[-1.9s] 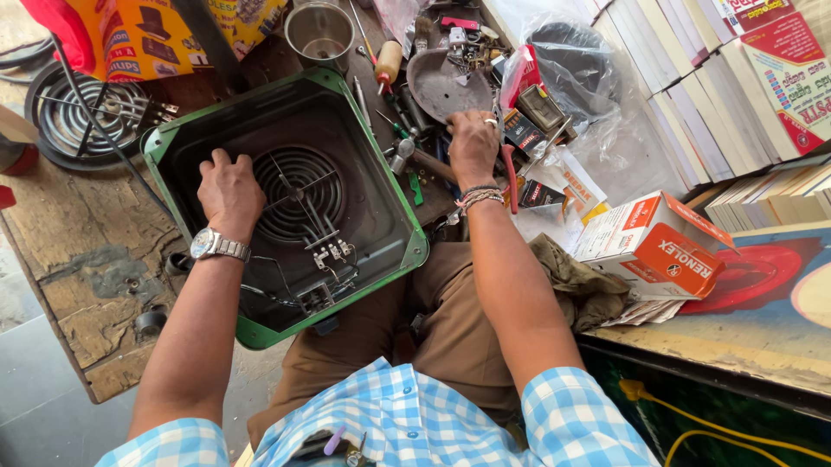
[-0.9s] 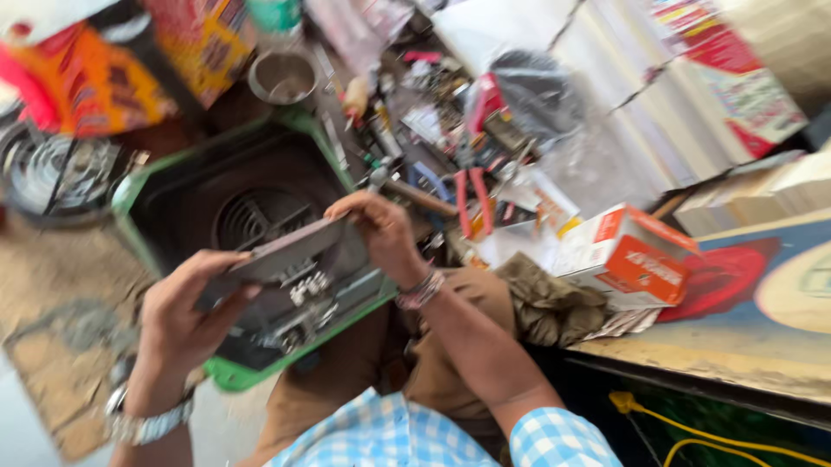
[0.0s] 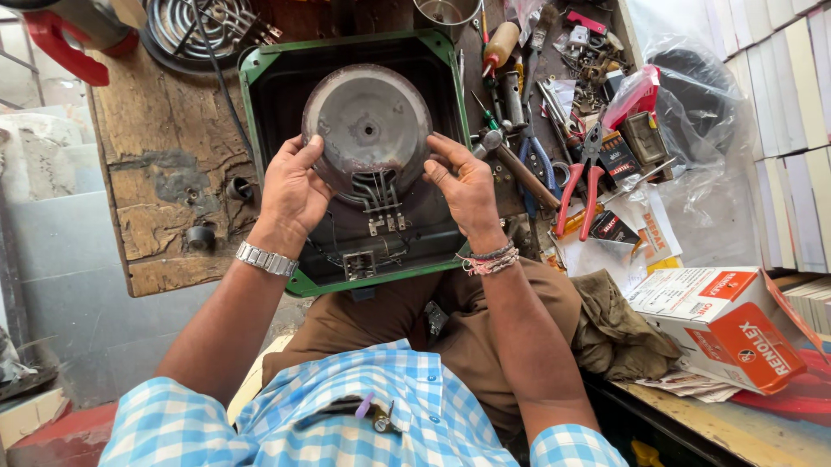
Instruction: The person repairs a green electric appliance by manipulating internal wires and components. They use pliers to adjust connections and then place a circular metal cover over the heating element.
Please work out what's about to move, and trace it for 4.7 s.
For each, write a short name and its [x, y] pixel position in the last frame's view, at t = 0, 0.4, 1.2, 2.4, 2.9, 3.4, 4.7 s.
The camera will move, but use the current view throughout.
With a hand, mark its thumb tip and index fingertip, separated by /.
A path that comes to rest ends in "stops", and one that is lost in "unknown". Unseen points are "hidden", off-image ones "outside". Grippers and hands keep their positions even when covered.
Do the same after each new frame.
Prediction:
round gray metal cover: [367, 128] [368, 131] [364, 136] [369, 146] [369, 143] [367, 144] [361, 149]
wooden-handled hammer: [515, 166] [515, 166] [515, 166] [515, 166] [515, 166] [515, 166] [546, 145]
left hand: [312, 136]/[313, 133] [318, 140]/[320, 137] [334, 152]/[308, 132] [351, 171]/[323, 128] [350, 173]/[325, 129] [348, 175]/[342, 127] [338, 177]/[333, 127]
right hand: [427, 165]/[428, 138] [414, 170]/[418, 144] [410, 171]/[416, 145] [418, 183]/[415, 156] [421, 186]/[417, 155] [427, 191]/[401, 159] [546, 140]/[546, 128]

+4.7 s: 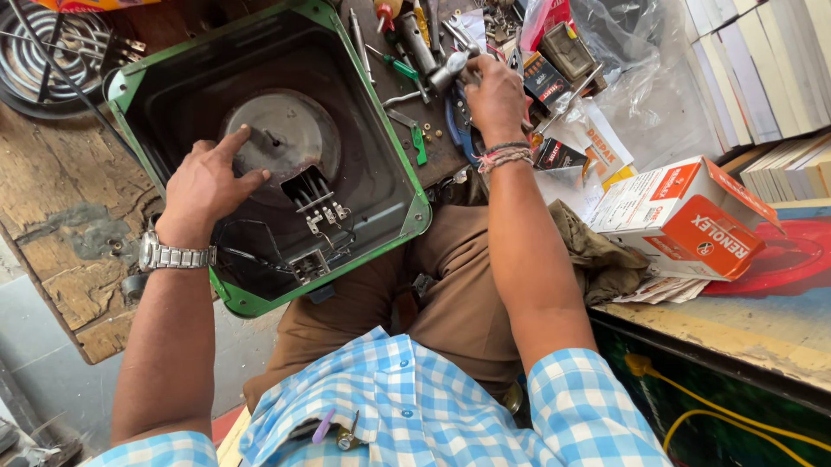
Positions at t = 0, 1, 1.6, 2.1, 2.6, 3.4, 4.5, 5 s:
left hand: [265, 178]/[244, 128] [269, 171]/[246, 120] [269, 170]/[247, 120] [268, 170]/[246, 120] [272, 172]/[251, 122] [274, 175]/[250, 126] [301, 182]/[285, 187] [384, 208]/[379, 212]
right hand: [471, 79]/[468, 65] [405, 118]/[408, 120] [406, 118]/[410, 122] [408, 110]/[406, 100] [273, 129]/[267, 113] [268, 129]/[266, 120] [411, 112]/[414, 88] [410, 118]/[409, 95]

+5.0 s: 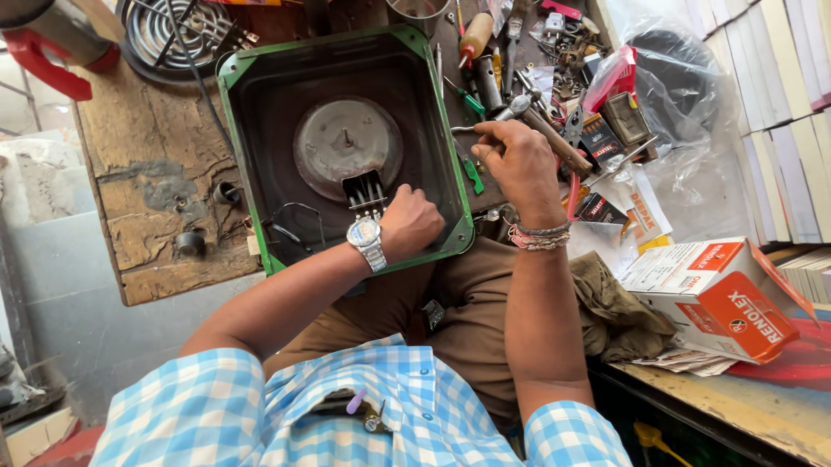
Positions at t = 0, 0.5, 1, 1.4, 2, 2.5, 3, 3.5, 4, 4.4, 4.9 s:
left hand: [425, 228]/[420, 231] [381, 179]/[370, 170] [359, 181]/[358, 181] [358, 180]/[362, 177] [333, 128]/[333, 120] [336, 136]/[334, 126] [339, 136]/[336, 125] [346, 134]/[341, 125] [343, 138]/[339, 128] [357, 141]/[337, 114] [356, 141]/[344, 118]
right hand: [476, 150]/[479, 130] [391, 179]/[385, 165] [366, 183]/[368, 174] [365, 184]/[365, 174] [397, 171]/[394, 132] [397, 170]/[398, 148] [400, 172]/[403, 152] [400, 175]/[403, 155] [393, 179]/[399, 163] [413, 167]/[418, 150] [440, 155]/[447, 136]

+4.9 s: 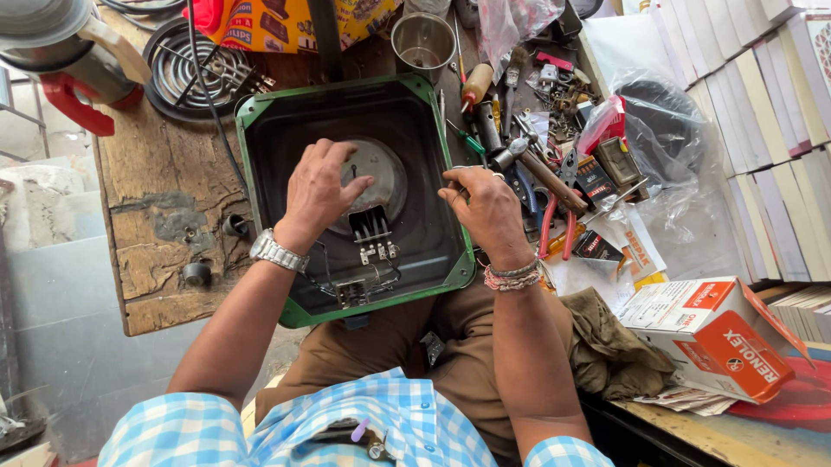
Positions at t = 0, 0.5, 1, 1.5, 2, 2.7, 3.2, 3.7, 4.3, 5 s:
left hand: [362, 179]/[351, 157] [355, 174]/[341, 166] [350, 176]/[358, 165] [351, 182]/[362, 163] [354, 173]/[343, 167] [338, 220]/[324, 151] [342, 227]/[325, 161] stops
right hand: [442, 193]/[448, 176] [435, 198]/[443, 181] [431, 201]/[439, 184] [433, 196]/[441, 181] [432, 200]/[440, 183] [369, 205]/[373, 146] [385, 194]/[372, 150] [392, 188]/[373, 150] [389, 186]/[372, 149] [390, 195]/[375, 159]

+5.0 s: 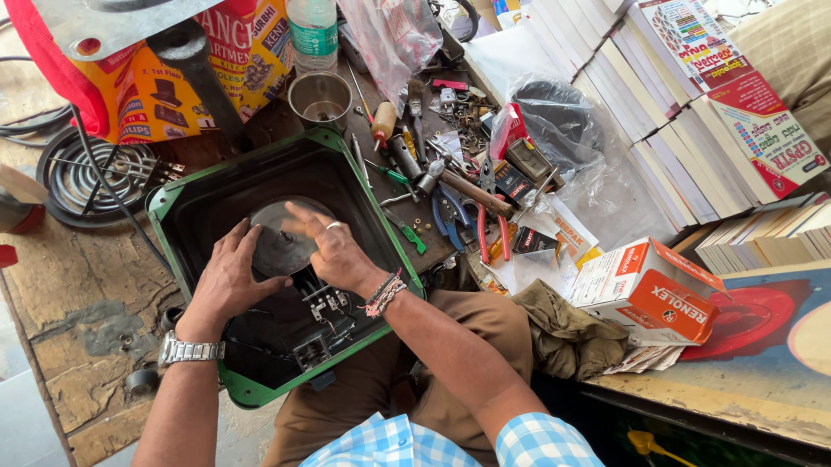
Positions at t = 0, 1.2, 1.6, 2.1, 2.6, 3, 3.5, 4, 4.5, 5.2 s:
right hand: [326, 244]/[301, 214] [328, 240]/[297, 198] [327, 237]/[297, 197] [327, 234]/[299, 200] [328, 236]/[296, 205] [329, 232]/[303, 218] [327, 239]/[295, 205] stops

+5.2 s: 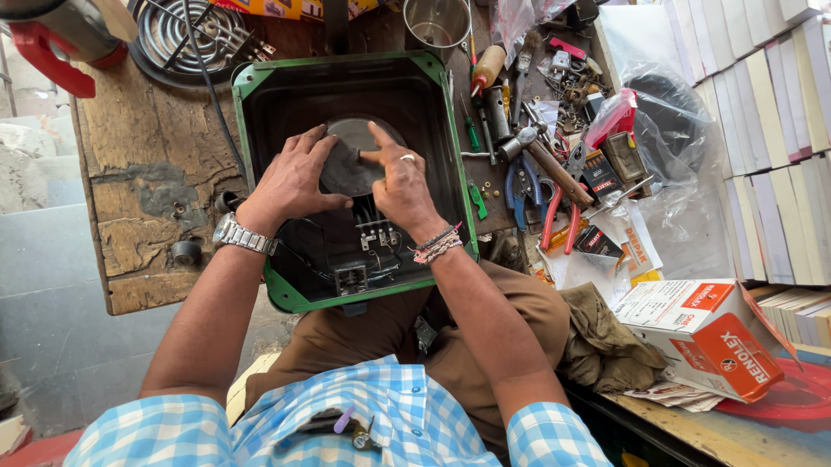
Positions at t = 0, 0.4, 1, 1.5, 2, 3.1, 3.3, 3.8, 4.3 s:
red-handled pliers: [567, 196] [567, 196] [567, 196] [567, 196] [567, 196] [564, 186] [565, 186] [578, 181] [510, 162]
right hand: [386, 177]/[376, 125] [360, 170]/[367, 149] [351, 163]/[364, 158] [356, 162]/[365, 161] [348, 157]/[363, 152] [543, 207]/[559, 209] [547, 205]/[580, 199] [577, 201]/[593, 192] [518, 193]/[514, 172]

